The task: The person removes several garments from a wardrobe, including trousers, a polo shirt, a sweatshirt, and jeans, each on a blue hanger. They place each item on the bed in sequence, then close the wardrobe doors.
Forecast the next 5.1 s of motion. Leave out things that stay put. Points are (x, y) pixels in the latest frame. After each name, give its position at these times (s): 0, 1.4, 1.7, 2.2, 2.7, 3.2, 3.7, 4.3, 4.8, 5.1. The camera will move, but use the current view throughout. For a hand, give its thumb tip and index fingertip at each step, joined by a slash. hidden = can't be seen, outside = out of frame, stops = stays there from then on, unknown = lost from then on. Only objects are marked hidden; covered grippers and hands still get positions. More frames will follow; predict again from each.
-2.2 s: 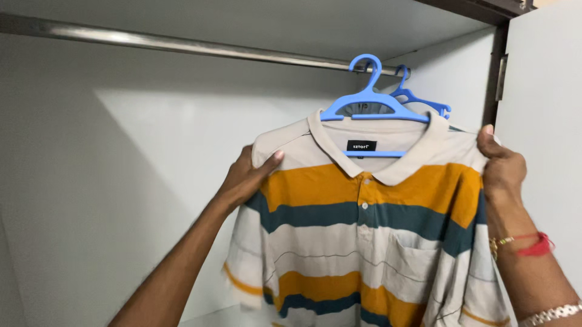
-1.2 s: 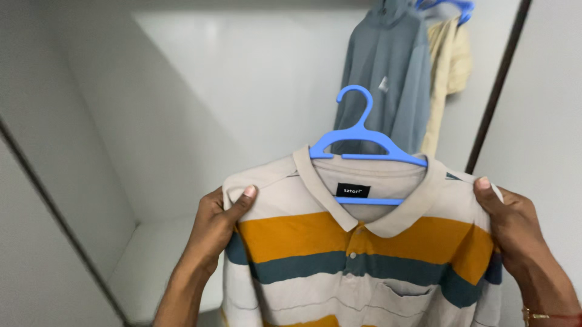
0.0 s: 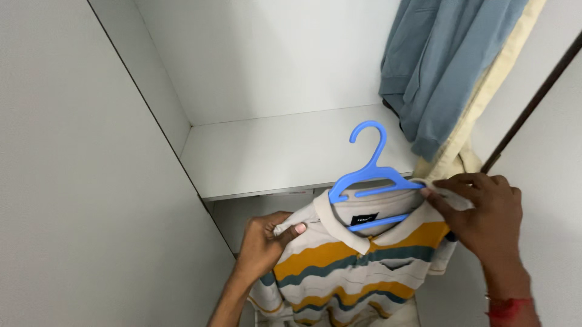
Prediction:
striped polo shirt on blue hanger: (356, 272) (348, 270) (355, 267) (352, 276) (367, 288) (363, 315) outside outside outside outside
left hand: (305, 227)/(305, 219) (295, 228)/(297, 212) (296, 224)/(295, 212) (274, 206)/(272, 199) (306, 209)/(300, 197) (327, 217)/(319, 207) (345, 320)/(363, 283) outside outside outside
right hand: (428, 197)/(442, 187) (409, 213)/(419, 194) (428, 208)/(437, 191) (465, 200)/(463, 201) (480, 221)/(477, 222) (513, 325)/(517, 311) outside outside unknown

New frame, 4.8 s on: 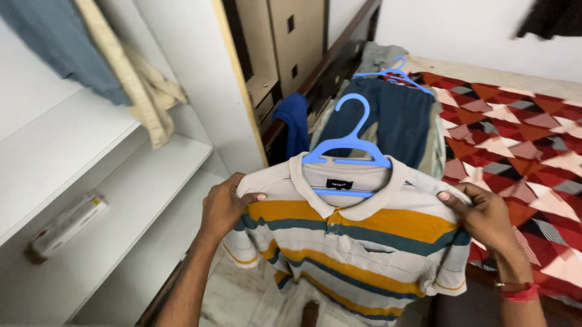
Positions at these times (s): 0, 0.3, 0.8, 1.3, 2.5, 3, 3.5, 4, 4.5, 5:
striped polo shirt on blue hanger: (338, 251) (361, 243) (362, 216) (367, 195) (369, 139) (366, 134) (367, 133) (366, 145) (360, 151) (360, 151)
left hand: (266, 196)/(251, 183) (298, 178)/(290, 165) (312, 138)/(312, 136) (320, 117)/(318, 112) (341, 75)/(335, 74) (339, 75)/(338, 74) (348, 81)/(344, 71) (355, 104)/(358, 89) (354, 112)/(355, 102) (360, 84)/(357, 84)
right hand: (442, 195)/(442, 197) (482, 201)/(481, 200) (488, 179)/(488, 183) (480, 160)/(482, 160) (443, 96)/(446, 98) (436, 86)/(434, 90) (413, 91)/(422, 83) (393, 122)/(399, 109) (393, 120)/(398, 112) (403, 86)/(405, 88)

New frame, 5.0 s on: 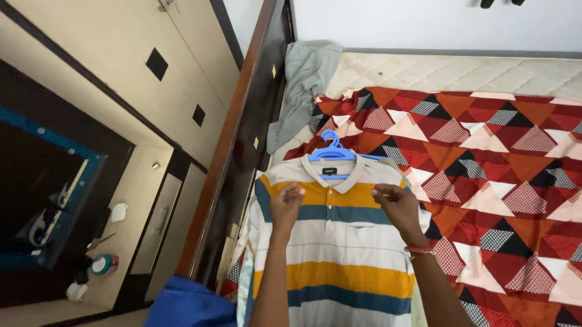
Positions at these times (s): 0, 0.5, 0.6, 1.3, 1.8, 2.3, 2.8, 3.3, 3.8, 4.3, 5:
left hand: (302, 191)/(297, 184) (298, 209)/(293, 196) (297, 226)/(292, 210) outside outside outside unknown
right hand: (374, 192)/(377, 188) (434, 229)/(424, 221) (450, 242)/(437, 232) outside/(483, 310) outside outside outside outside outside unknown

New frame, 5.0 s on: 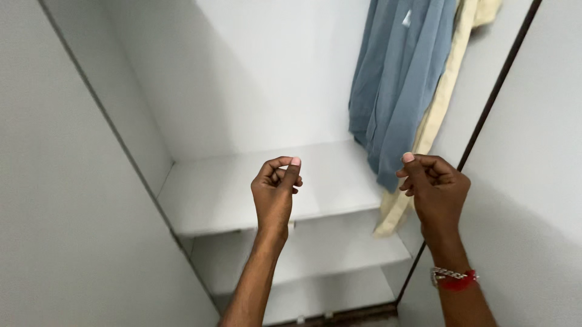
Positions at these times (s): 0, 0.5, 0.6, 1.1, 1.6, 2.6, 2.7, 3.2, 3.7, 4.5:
blue-grey hoodie on blue hanger: (400, 73) (400, 73) (400, 73) (400, 73) (424, 36) (444, 22) (448, 24) (442, 50) (426, 72) (388, 138)
left hand: (299, 162)/(297, 165) (332, 63)/(328, 68) (339, 47)/(336, 54) outside outside outside outside outside outside (313, 51)/(315, 57)
right hand: (407, 156)/(405, 163) (428, 55)/(439, 55) (436, 31)/(452, 26) outside outside outside outside outside outside (515, 20)/(508, 44)

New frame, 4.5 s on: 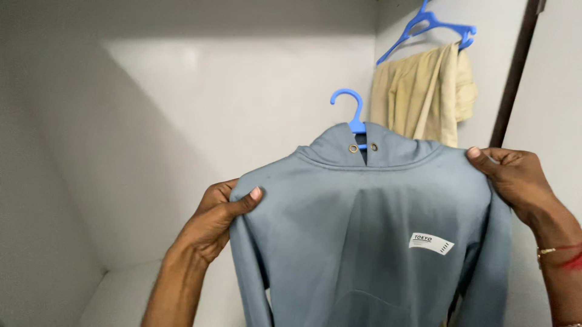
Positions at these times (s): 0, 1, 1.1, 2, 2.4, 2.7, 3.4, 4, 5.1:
blue-grey hoodie on blue hanger: (364, 259) outside outside outside outside outside outside outside hidden
left hand: (265, 193)/(269, 192) outside outside unknown
right hand: (469, 150)/(468, 170) outside/(468, 297) outside/(474, 304) outside outside outside unknown

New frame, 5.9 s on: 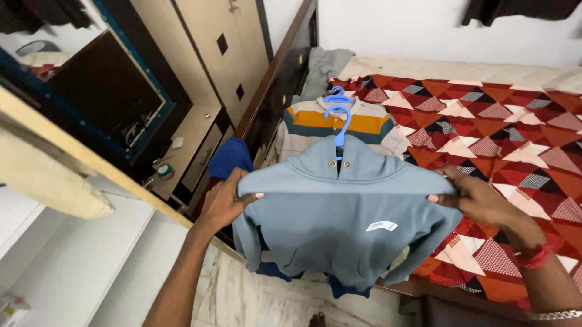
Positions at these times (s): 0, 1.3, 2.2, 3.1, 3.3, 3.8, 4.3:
blue-grey hoodie on blue hanger: (336, 225) (326, 162) (325, 156) (330, 139) (330, 138) (329, 147) (328, 143)
left hand: (262, 198)/(246, 180) (277, 131)/(268, 125) (284, 122)/(279, 117) (293, 102)/(287, 99) (294, 103)/(288, 100) (277, 132)/(272, 132) (285, 134)/(290, 128)
right hand: (427, 198)/(427, 178) (386, 137)/(385, 131) (379, 128)/(385, 124) (381, 106)/(386, 105) (379, 102)/(384, 100) (384, 131)/(391, 134) (386, 137)/(388, 136)

